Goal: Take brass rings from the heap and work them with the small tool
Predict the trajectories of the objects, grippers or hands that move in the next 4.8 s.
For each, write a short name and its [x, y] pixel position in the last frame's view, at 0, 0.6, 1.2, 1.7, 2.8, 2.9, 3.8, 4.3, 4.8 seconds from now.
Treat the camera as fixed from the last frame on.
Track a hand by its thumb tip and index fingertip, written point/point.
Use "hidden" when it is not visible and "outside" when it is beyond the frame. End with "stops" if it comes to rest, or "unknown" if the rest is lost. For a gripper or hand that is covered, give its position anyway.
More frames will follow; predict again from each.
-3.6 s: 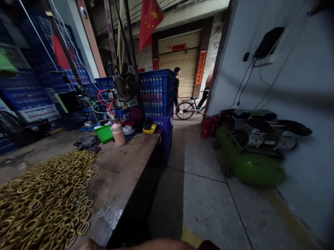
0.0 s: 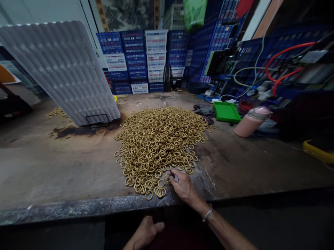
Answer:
small grey-handled blade tool: [174, 176] [171, 186] [170, 181] [168, 190] [171, 177] [173, 173] [170, 182] [175, 175] [173, 176]
brass ring: [168, 178] [162, 190] [161, 186] [161, 187] [140, 196] [145, 198] hidden hidden hidden
right hand: [171, 176]/[167, 174] [164, 185]/[161, 184] [162, 182]/[163, 188] [165, 191]/[164, 195] [168, 178]/[167, 177] [171, 174]/[169, 176] [169, 183]/[167, 182] [168, 179]/[169, 182] [165, 178]/[168, 183]

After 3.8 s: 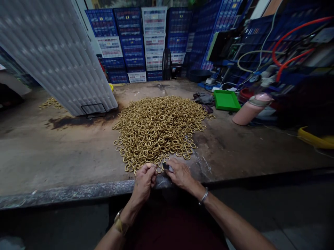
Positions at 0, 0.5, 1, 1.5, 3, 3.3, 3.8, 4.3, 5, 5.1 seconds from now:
small grey-handled blade tool: [168, 167] [173, 161] [172, 162] [172, 160] [170, 156] [172, 155] [170, 164] [169, 164] [165, 173] [165, 173]
brass ring: [163, 167] [163, 165] [162, 169] [162, 168] [152, 184] [154, 179] hidden hidden hidden hidden
left hand: [156, 165]/[155, 169] [161, 166]/[161, 162] [163, 168]/[165, 171] [160, 167]/[161, 174] [154, 168]/[157, 167] [156, 167]/[157, 172] [161, 166]/[163, 167] [160, 167]/[162, 175] stops
right hand: [167, 168]/[165, 167] [166, 165]/[168, 167] [163, 163]/[167, 168] [164, 163]/[165, 167] [170, 159]/[170, 157] [172, 158]/[171, 157] [163, 164]/[163, 166] [162, 163]/[163, 169] [166, 175]/[164, 177] [166, 175]/[163, 176]

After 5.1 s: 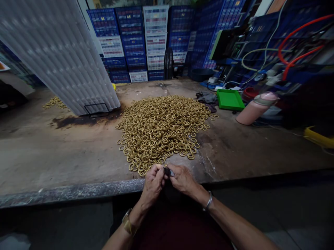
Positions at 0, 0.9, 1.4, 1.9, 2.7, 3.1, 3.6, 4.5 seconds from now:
small grey-handled blade tool: [170, 172] [172, 163] [177, 159] [173, 163] [169, 172] [174, 163] [165, 165] [173, 165]
brass ring: [164, 168] [155, 178] hidden hidden hidden hidden hidden hidden
brass ring: hidden [163, 169] [168, 168] [165, 168] [163, 169] [162, 171] [147, 181] hidden
left hand: [164, 167]/[165, 174] [157, 167]/[158, 170] [167, 171]/[168, 167] [165, 168]/[165, 172] [163, 168]/[163, 174] [161, 173]/[161, 179] [148, 168]/[152, 168] [163, 171]/[165, 171]
right hand: [170, 174]/[167, 176] [172, 166]/[171, 162] [168, 164]/[170, 165] [165, 165]/[168, 170] [170, 174]/[166, 175] [175, 167]/[170, 165] [167, 168]/[165, 165] [164, 165]/[165, 166]

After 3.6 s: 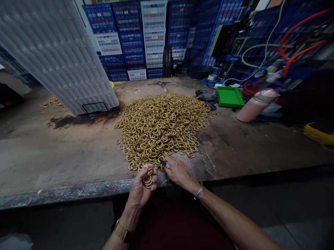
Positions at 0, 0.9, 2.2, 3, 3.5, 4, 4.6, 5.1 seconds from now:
small grey-handled blade tool: [165, 164] [174, 164] [172, 161] [168, 157] [170, 165] [170, 163] [167, 171] [167, 153]
brass ring: [163, 167] [163, 168] [166, 172] [154, 181] hidden hidden hidden hidden
brass ring: hidden hidden hidden hidden [161, 168] [161, 168] [161, 169] [154, 184]
left hand: [148, 167]/[152, 167] [163, 169]/[165, 170] [164, 172]/[166, 177] [157, 169]/[157, 172] [161, 166]/[161, 168] [162, 167]/[162, 174] [161, 167]/[161, 175] [157, 170]/[158, 176]
right hand: [167, 167]/[165, 164] [164, 164]/[165, 165] [174, 165]/[170, 162] [166, 158]/[167, 160] [164, 163]/[165, 167] [162, 163]/[164, 168] [167, 174]/[165, 176] [165, 154]/[163, 151]

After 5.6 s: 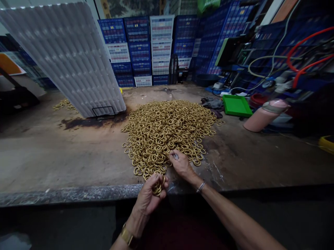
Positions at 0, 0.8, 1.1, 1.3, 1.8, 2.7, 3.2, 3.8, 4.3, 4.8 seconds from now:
small grey-handled blade tool: [175, 156] [178, 169] [177, 170] [175, 171] [178, 170] [171, 180] [167, 171] [170, 168] [178, 170] [174, 173]
brass ring: hidden [165, 171] [166, 173] [166, 175] [168, 173] [166, 179] [159, 215] hidden hidden hidden
brass ring: hidden hidden hidden hidden hidden hidden hidden [166, 168] [167, 176] [166, 176]
left hand: [160, 175]/[161, 178] [164, 171]/[165, 171] [165, 173]/[163, 174] [167, 174]/[166, 178] [166, 174]/[166, 178] [167, 178]/[164, 186] [164, 206]/[159, 215] [175, 213]/[175, 215] [167, 175]/[167, 181] [168, 179]/[168, 184]
right hand: [170, 155]/[169, 158] [166, 170]/[167, 173] [168, 170]/[167, 170] [167, 169]/[168, 174] [171, 170]/[172, 175] [173, 181]/[169, 181] [166, 173]/[164, 169] [168, 169]/[167, 171] [169, 173]/[171, 177] [167, 174]/[169, 179]

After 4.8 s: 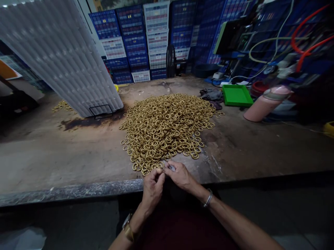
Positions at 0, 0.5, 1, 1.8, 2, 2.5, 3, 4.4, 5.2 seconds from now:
small grey-handled blade tool: [171, 167] [173, 165] [169, 174] [163, 162] [163, 161] [166, 170] [170, 166] [165, 170] [159, 163]
brass ring: [163, 171] [164, 172] [163, 172] [148, 177] [149, 179] hidden hidden hidden [138, 185]
brass ring: hidden hidden hidden hidden hidden [159, 171] [161, 172] [160, 173] [140, 173]
left hand: [165, 173]/[165, 178] [165, 172]/[166, 177] [164, 172]/[164, 176] [148, 175]/[149, 174] [147, 174]/[151, 175] [159, 172]/[160, 173] [160, 171]/[162, 177] [159, 174]/[160, 182] [140, 171]/[141, 169]
right hand: [165, 169]/[166, 173] [165, 167]/[167, 174] [170, 177]/[168, 179] [163, 164]/[163, 162] [165, 163]/[164, 161] [163, 172]/[163, 172] [161, 167]/[164, 173] [167, 172]/[164, 174] [160, 165]/[159, 165]

